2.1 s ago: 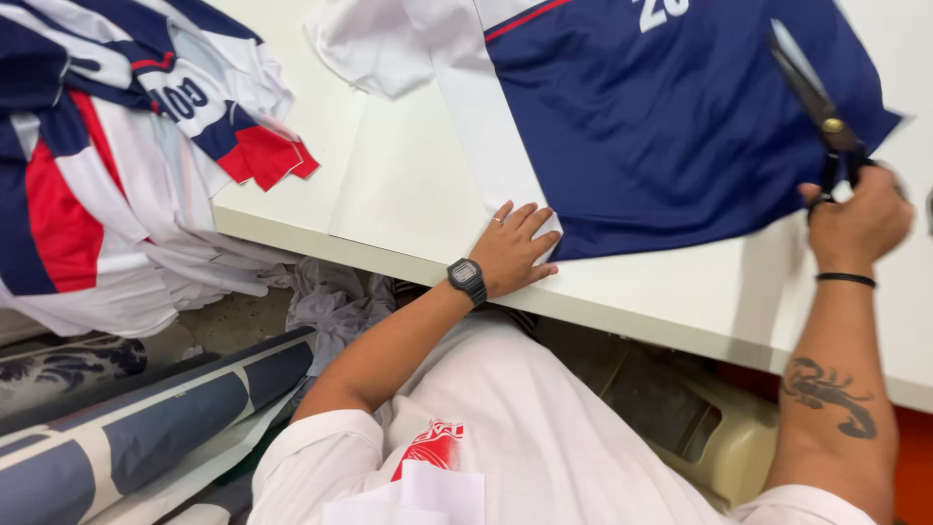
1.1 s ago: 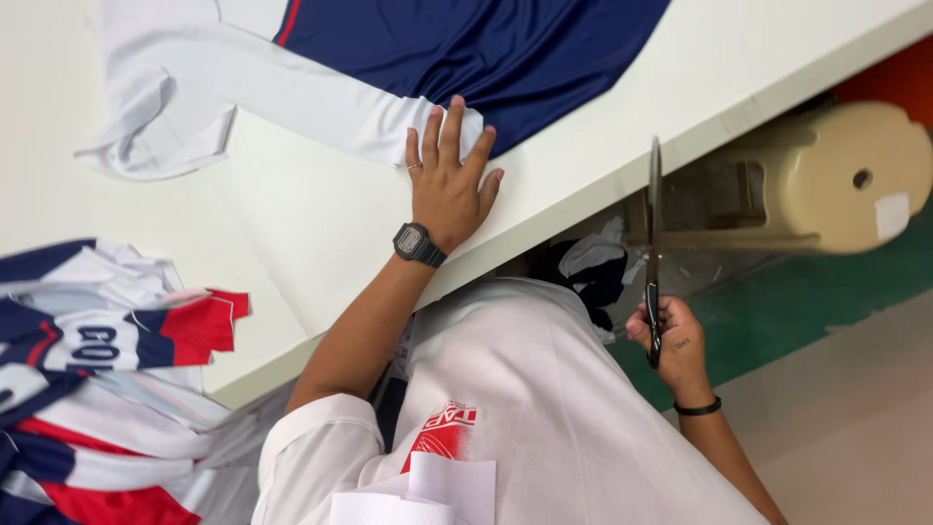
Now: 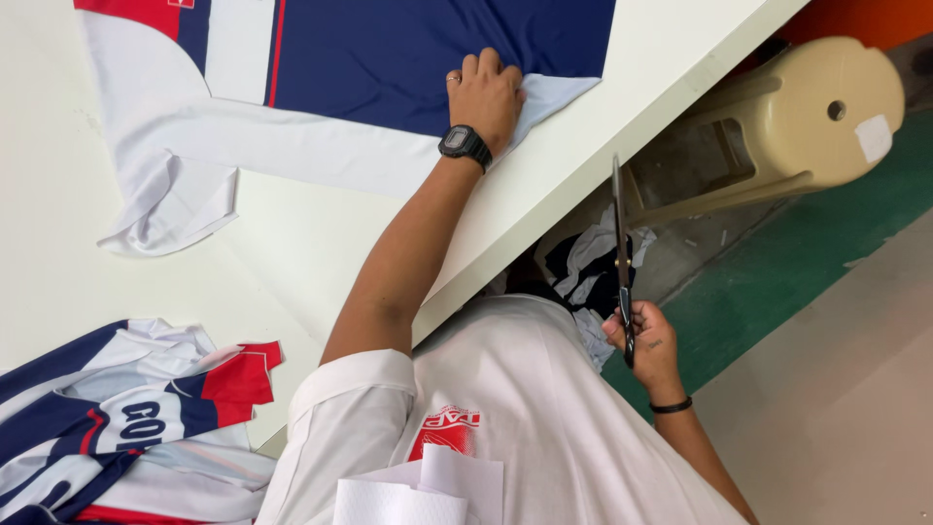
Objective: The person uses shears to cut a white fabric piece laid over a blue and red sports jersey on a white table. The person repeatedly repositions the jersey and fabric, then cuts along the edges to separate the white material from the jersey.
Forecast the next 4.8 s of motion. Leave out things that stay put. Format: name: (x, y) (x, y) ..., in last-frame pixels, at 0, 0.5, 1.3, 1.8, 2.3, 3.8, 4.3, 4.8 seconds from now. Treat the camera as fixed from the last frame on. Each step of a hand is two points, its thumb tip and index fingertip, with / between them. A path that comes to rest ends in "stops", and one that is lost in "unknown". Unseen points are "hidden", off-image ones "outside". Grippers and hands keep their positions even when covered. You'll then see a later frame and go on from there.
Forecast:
black-handled shears: (624, 268) (651, 261) (645, 205) (673, 218) (635, 222) (562, 196) stops
navy and red jersey panel: (401, 41) (426, 35) (418, 23) outside hidden (424, 48) stops
white fabric piece: (241, 139) (249, 124) (247, 115) (277, 108) stops
left hand: (518, 87)/(514, 79) (549, 119)/(547, 99) (509, 214)/(493, 180) outside unknown
right hand: (605, 323)/(618, 312) (629, 319)/(640, 310) (627, 262)/(642, 249) (650, 270)/(665, 260) (654, 277)/(651, 272) (584, 237)/(588, 250) (581, 236)/(591, 254) (576, 236)/(588, 256)

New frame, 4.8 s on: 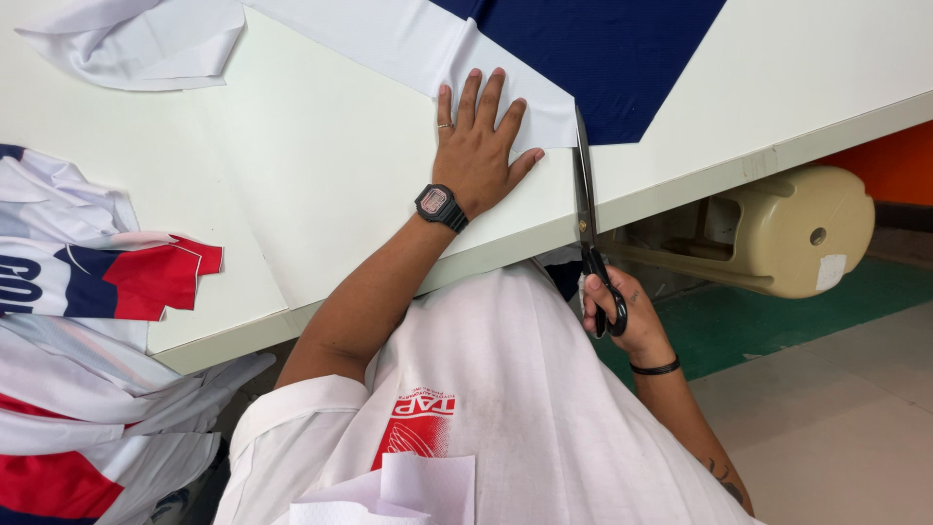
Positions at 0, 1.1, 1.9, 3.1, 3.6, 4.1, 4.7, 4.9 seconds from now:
black-handled shears: (586, 227) (586, 218) (704, 126) (734, 188) (715, 169) (708, 169) stops
white fabric piece: (350, 29) (350, 29) (350, 29) (522, 118) (533, 122) stops
left hand: (536, 152)/(519, 104) (531, 148)/(519, 103) (541, 147)/(523, 97) (617, 155)/(612, 158) (621, 162)/(619, 163) (619, 161)/(613, 167) stops
right hand: (588, 273)/(587, 294) (585, 265)/(587, 285) (668, 203)/(711, 181) (818, 225)/(786, 224) (785, 200)/(760, 203) (775, 201)/(759, 204) (754, 210)/(759, 211) (764, 203)/(759, 207)

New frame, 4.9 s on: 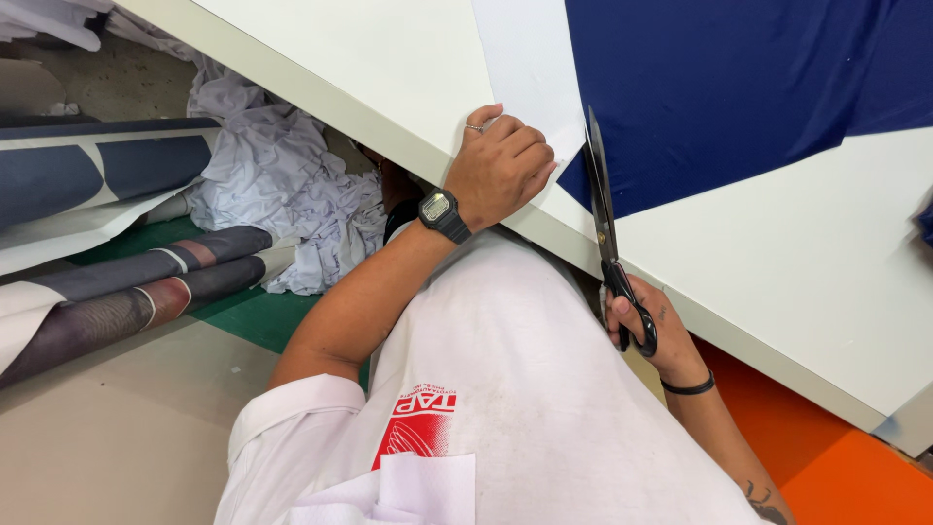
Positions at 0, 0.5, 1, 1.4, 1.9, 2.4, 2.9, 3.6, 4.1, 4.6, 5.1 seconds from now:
black-handled shears: (605, 238) (601, 218) (603, 215) (599, 189) (598, 176) (591, 147) (585, 131) (572, 76) (566, 28) (562, 27) outside
white fabric piece: (528, 66) (523, 63) (522, 56) outside stops
left hand: (552, 163)/(543, 165) (552, 162)/(543, 163) (556, 164)/(544, 160) (531, 134)/(518, 96) (529, 134)/(515, 98) stops
right hand: (617, 298)/(612, 310) (605, 272)/(607, 292) (595, 272)/(606, 288) (606, 244)/(604, 265) (603, 230)/(603, 253) (601, 205)/(603, 233) (582, 187)/(593, 214) (578, 131)/(581, 168) (585, 76)/(579, 124) (566, 82)/(578, 120) (576, 10)/(574, 72)

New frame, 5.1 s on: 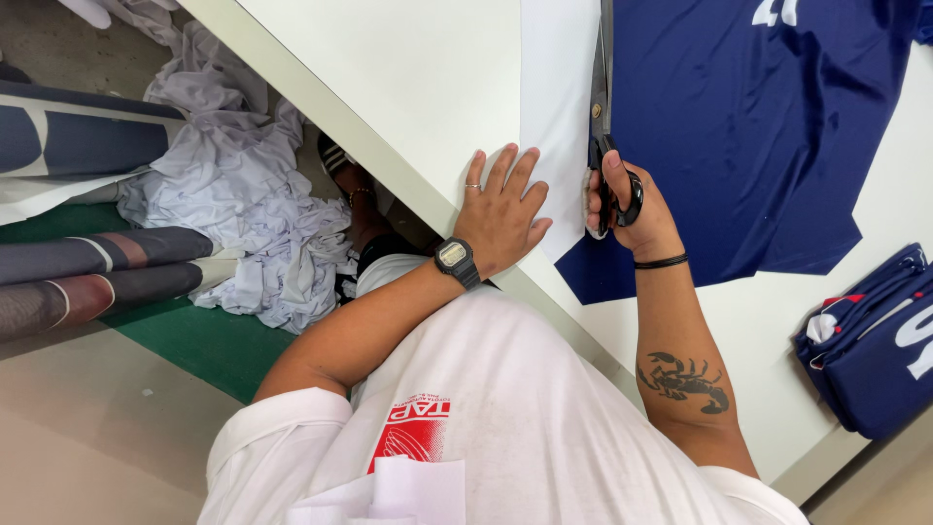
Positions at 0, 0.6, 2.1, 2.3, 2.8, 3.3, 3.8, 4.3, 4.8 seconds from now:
black-handled shears: (599, 111) (596, 109) (604, 39) (603, 42) (603, 29) outside outside (641, 103) (803, 295)
navy and red jersey panel: (751, 105) (751, 105) (751, 105) (751, 105) (751, 105) (751, 105) (751, 105) (751, 105) (806, 167)
white fabric piece: (555, 80) (555, 80) (555, 80) (555, 80) (555, 80) (555, 80) (555, 80) (555, 80) (612, 61)
left hand: (547, 222)/(540, 189) (546, 223)/(541, 188) (556, 79)/(548, 1) (556, 80)/(549, 2) (559, 80)/(549, 0) (558, 81)/(548, 1) (558, 82)/(549, 1) (567, 128)/(561, 51) (555, 83)/(556, 76)
right hand: (615, 146)/(596, 185) (607, 148)/(593, 184) (620, 70)/(597, 122) (619, 71)/(595, 123) (613, 55)/(593, 111) (604, 22)/(596, 77) outside/(601, 57) (603, 175)/(631, 181) (736, 329)/(765, 345)

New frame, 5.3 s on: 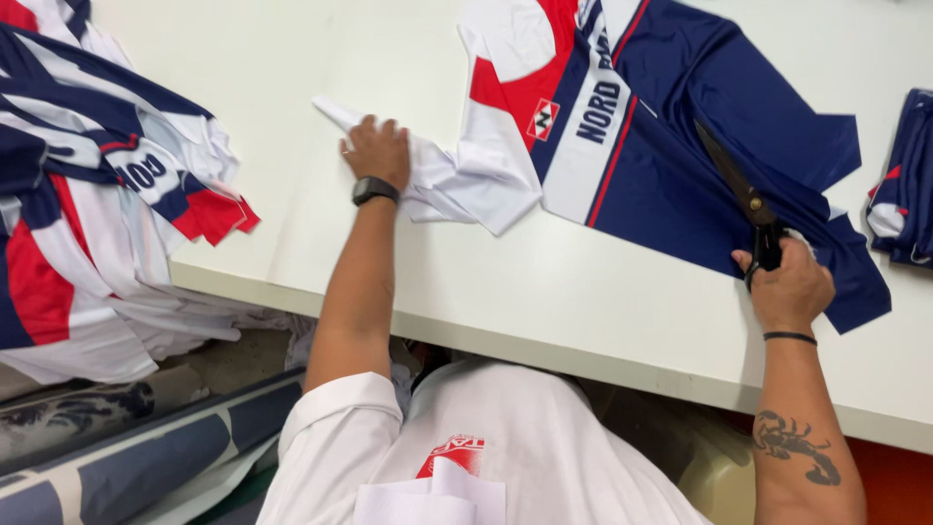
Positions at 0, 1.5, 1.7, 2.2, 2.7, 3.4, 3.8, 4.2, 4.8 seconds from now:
black-handled shears: (755, 204) (751, 204) (757, 209) (760, 207) (758, 207) (567, 318) (560, 283) (552, 269) (552, 267)
navy and red jersey panel: (678, 146) (667, 135) (667, 135) (668, 147) (661, 152) (619, 151) stops
white fabric piece: (459, 175) (469, 198) (463, 231) (459, 236) (468, 225) (490, 217) stops
left hand: (406, 128)/(394, 119) (431, 254)/(425, 218) (447, 281)/(417, 267) (428, 184)/(407, 179) (425, 160)/(412, 158) (494, 241)/(486, 201) stops
right hand: (731, 257)/(775, 257) (730, 246)/(772, 244) (730, 254)/(772, 256) (731, 260)/(769, 265) (731, 254)/(774, 254) (583, 362)/(574, 378) (564, 315)/(565, 340) (558, 301)/(561, 327) (558, 298)/(563, 326)

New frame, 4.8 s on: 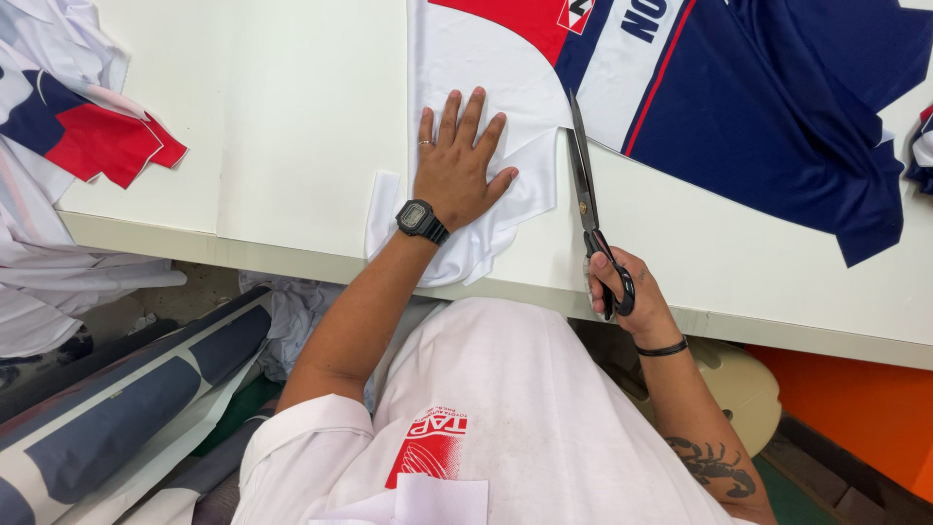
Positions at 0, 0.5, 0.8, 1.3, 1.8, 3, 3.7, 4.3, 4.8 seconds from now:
black-handled shears: (586, 210) (595, 210) (601, 209) (600, 185) (605, 176) (616, 144) (636, 124) (620, 102) (625, 93)
white fabric piece: (513, 143) (513, 143) (454, 145) (461, 146) (462, 146) (451, 152) (445, 159) stops
left hand: (511, 172)/(499, 117) (512, 173)/(500, 116) (555, 158)/(529, 132) (548, 127)/(538, 127) (546, 129)/(536, 132) (517, 125)/(509, 131) (502, 125)/(494, 128) (500, 135)/(493, 137) (499, 134)/(490, 137)
right hand: (595, 251)/(593, 277) (597, 250)/(609, 279) (612, 249)/(615, 274) (619, 221)/(615, 251) (618, 212)/(626, 243) (641, 174)/(653, 200) (661, 159)/(691, 173) (651, 125)/(677, 150) (651, 126)/(695, 134)

